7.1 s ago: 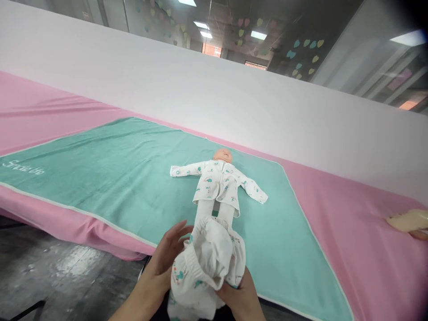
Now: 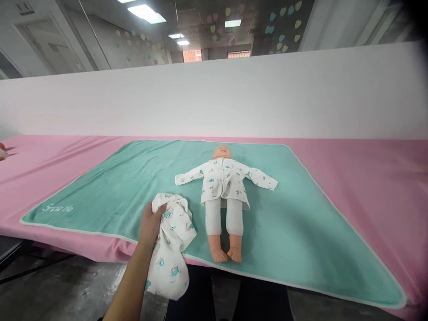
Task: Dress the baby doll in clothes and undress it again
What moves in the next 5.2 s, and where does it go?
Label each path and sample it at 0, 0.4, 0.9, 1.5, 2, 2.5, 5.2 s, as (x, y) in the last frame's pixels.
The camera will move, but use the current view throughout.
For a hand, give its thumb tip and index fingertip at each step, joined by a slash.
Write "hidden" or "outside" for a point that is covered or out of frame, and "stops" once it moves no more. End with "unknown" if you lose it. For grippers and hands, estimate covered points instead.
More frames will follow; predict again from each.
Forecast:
white patterned baby pants: (171, 243) (180, 246) (222, 286) (218, 307) (241, 306) (221, 304) (238, 317)
left hand: (169, 204)/(165, 201) (182, 213)/(182, 209) (221, 284)/(226, 277) (219, 252)/(215, 269) outside/(243, 309) (222, 256)/(217, 255) outside/(234, 311)

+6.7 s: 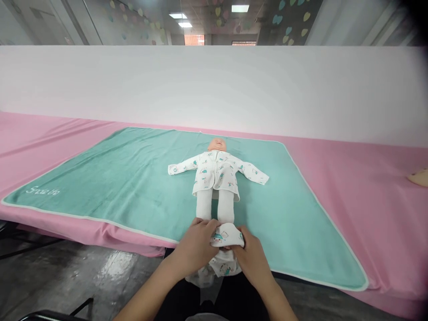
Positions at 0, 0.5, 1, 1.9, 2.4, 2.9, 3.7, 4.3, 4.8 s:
white patterned baby pants: (223, 250) (226, 245) (217, 234) (215, 235) (211, 241) (197, 231) (193, 231) (190, 231) (196, 231)
left hand: (217, 243)/(224, 231) (221, 235)/(232, 215) (218, 218)/(225, 206) (216, 217)/(216, 205) (199, 235)/(199, 240) (173, 211)/(171, 204) (194, 197)/(194, 193) (184, 196)/(193, 204) (185, 195)/(198, 199)
right hand: (230, 241)/(230, 238) (236, 244)/(229, 223) (241, 201)/(238, 204) (226, 207)/(234, 213) (231, 201)/(227, 207) (229, 208)/(228, 216) (206, 203)/(201, 198) (201, 218)/(195, 211) (200, 226)/(192, 214)

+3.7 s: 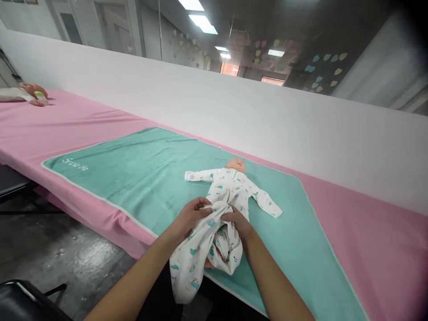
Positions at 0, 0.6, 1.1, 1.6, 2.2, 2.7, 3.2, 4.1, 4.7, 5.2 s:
white patterned baby pants: (204, 245) (201, 244) (207, 245) (208, 242) (208, 238) (210, 237) (209, 241) (217, 258) (211, 250) (213, 238)
left hand: (213, 210)/(212, 206) (204, 207)/(208, 217) (204, 206)/(214, 213) (202, 205)/(212, 210) (202, 208)/(206, 208) (206, 214)/(207, 208) (208, 232)/(211, 204) (214, 260)/(205, 220) (201, 253)/(203, 215) (199, 232)/(197, 208)
right hand: (221, 219)/(216, 213) (215, 234)/(207, 224) (213, 242)/(204, 227) unknown

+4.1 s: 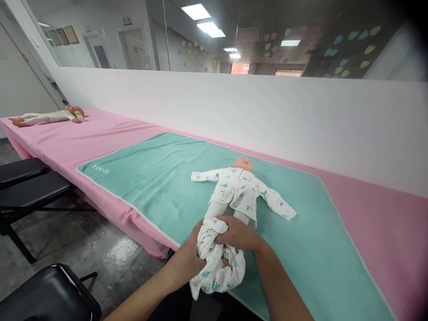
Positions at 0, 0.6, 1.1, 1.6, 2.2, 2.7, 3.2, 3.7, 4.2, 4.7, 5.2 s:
white patterned baby pants: (216, 257) (209, 248) (213, 237) (217, 241) (221, 242) (229, 244) (217, 246) (214, 248) (214, 250) (218, 241) (222, 247)
left hand: (213, 259)/(206, 218) (198, 250)/(203, 212) (200, 229)/(198, 206) (200, 247)/(212, 241) (204, 258)/(217, 245) (216, 252)/(232, 235) (204, 219)/(210, 213) (207, 223)/(210, 216) (210, 228)/(215, 224) (210, 206)/(213, 204) (224, 212)/(235, 208)
right hand: (216, 240)/(212, 233) (214, 243)/(206, 229) (215, 231)/(207, 218) (225, 225)/(219, 219) (225, 228)/(226, 216) (243, 211)/(246, 219) (241, 247)/(240, 248) (240, 265)/(228, 242) (247, 246)/(232, 239) (244, 237)/(248, 242) (233, 223)/(233, 221)

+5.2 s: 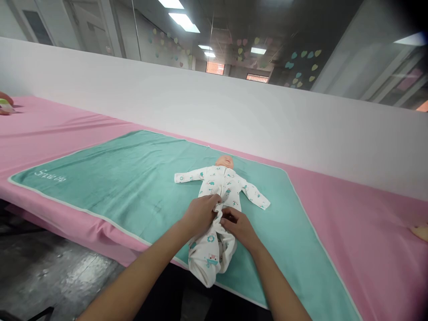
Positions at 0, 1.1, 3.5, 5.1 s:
left hand: (211, 211)/(220, 206) (202, 221)/(208, 215) unknown
right hand: (220, 220)/(220, 218) (235, 233)/(238, 234) (232, 217)/(229, 210) (229, 253)/(222, 230)

